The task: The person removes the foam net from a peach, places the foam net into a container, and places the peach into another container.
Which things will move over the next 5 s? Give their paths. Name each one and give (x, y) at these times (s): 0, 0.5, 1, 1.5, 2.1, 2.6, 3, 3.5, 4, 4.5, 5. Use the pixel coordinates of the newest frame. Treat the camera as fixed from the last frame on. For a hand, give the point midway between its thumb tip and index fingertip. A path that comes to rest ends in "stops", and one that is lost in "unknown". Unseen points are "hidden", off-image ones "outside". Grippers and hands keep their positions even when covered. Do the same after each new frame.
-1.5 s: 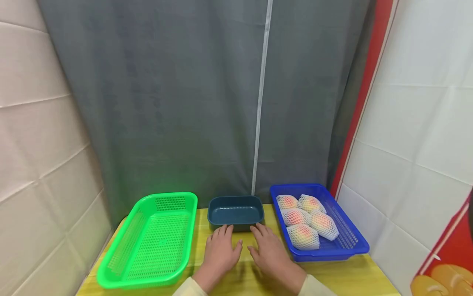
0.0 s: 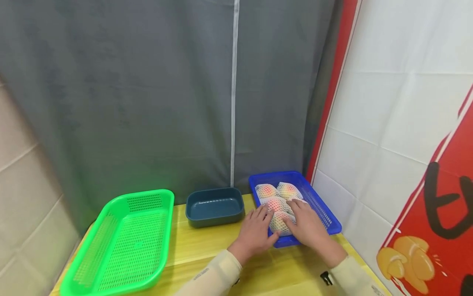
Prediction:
yellow-pink peach: (281, 223) (279, 221) (277, 221) (277, 223) (280, 221) (281, 219) (280, 211) (266, 210) (247, 214) (227, 225) (220, 242)
white foam net: (281, 224) (279, 222) (277, 222) (277, 224) (280, 221) (281, 220) (280, 211) (266, 210) (247, 214) (227, 226) (219, 242)
right hand: (286, 211) (278, 219) (274, 223) (274, 226) (277, 225) (281, 223) (283, 213) (269, 212) (249, 217) (228, 229) (220, 245)

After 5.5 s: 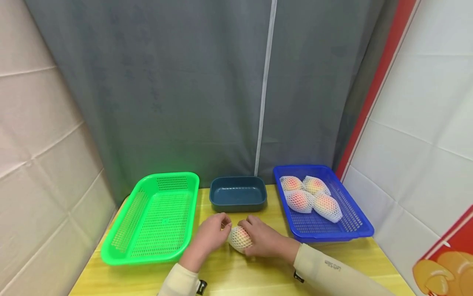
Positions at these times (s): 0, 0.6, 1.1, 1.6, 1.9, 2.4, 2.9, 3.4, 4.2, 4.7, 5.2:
yellow-pink peach: (240, 238) (242, 239) (245, 239) (245, 239) (244, 238) (244, 237) (245, 232) (248, 219) (246, 220) (244, 219) (242, 220)
white foam net: (239, 238) (241, 239) (245, 239) (245, 239) (244, 238) (243, 237) (244, 232) (247, 219) stops
left hand: (230, 228) (230, 230) (230, 230) (230, 232) (230, 232) (229, 232) (228, 231) (225, 222) (233, 221) (236, 222) (239, 223)
right hand: (240, 241) (239, 239) (252, 228) (248, 235) (243, 239) (243, 239) (245, 233) (247, 222) (245, 223) (241, 223) (240, 225)

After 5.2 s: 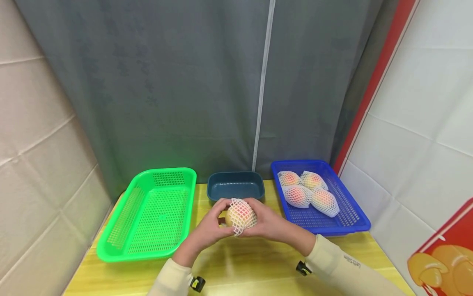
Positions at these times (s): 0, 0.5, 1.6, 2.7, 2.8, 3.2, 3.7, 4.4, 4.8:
yellow-pink peach: (240, 216) (238, 213) (228, 209) (222, 208) (222, 208) (222, 210) stops
white foam net: (242, 216) (240, 213) (242, 209) (249, 210) (250, 209) (251, 196) (245, 183) (238, 173) (238, 180)
left hand: (238, 219) (235, 216) (228, 209) (223, 207) (223, 207) (222, 209) stops
right hand: (238, 221) (236, 218) (246, 214) (258, 212) (259, 211) (260, 197) (251, 183) (246, 173) (244, 178)

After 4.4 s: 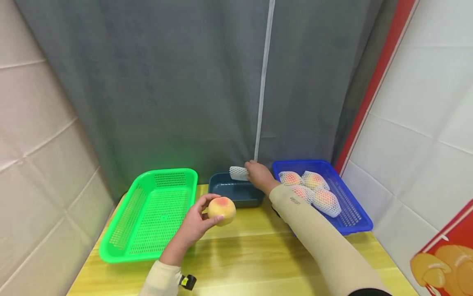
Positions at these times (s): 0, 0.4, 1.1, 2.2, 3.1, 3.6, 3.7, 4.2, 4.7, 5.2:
yellow-pink peach: (222, 210) (221, 211) (219, 211) (218, 211) (222, 211) (223, 212) (222, 212) (208, 204) (183, 190) (166, 179)
white foam net: (239, 173) (239, 180) (241, 191) (239, 191) (245, 191) stops
left hand: (222, 209) (221, 209) (220, 210) (218, 209) (221, 208) (221, 211) (220, 210) (206, 203) (181, 187) (162, 177)
right hand: (248, 174) (245, 179) (243, 195) (242, 194) (243, 207) (249, 227) (249, 230) (250, 237) (249, 248) (249, 252)

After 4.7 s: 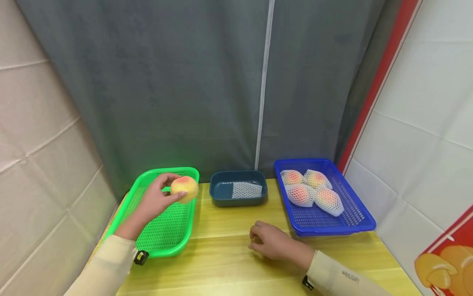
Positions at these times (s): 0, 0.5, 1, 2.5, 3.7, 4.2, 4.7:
yellow-pink peach: (184, 189) (167, 178) (158, 173) (157, 183) (157, 187) stops
left hand: (182, 186) (163, 176) (156, 170) (152, 182) (153, 185) (180, 175) (221, 206)
right hand: (250, 247) (250, 251) (249, 252) (250, 257) (250, 260) (250, 257) (251, 253)

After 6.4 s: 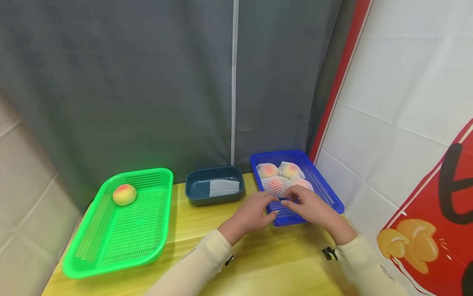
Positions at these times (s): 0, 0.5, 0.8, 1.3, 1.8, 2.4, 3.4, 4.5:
peach wrapped in white foam net: (302, 185) (302, 185) (301, 189) (302, 190) (300, 190) (300, 189) hidden (254, 188)
left hand: (279, 208) (290, 210) (290, 211) (290, 212) (289, 214) (289, 215) (288, 216) (229, 206)
right hand: (284, 203) (295, 192) (297, 184) (299, 184) (297, 191) (298, 192) unknown

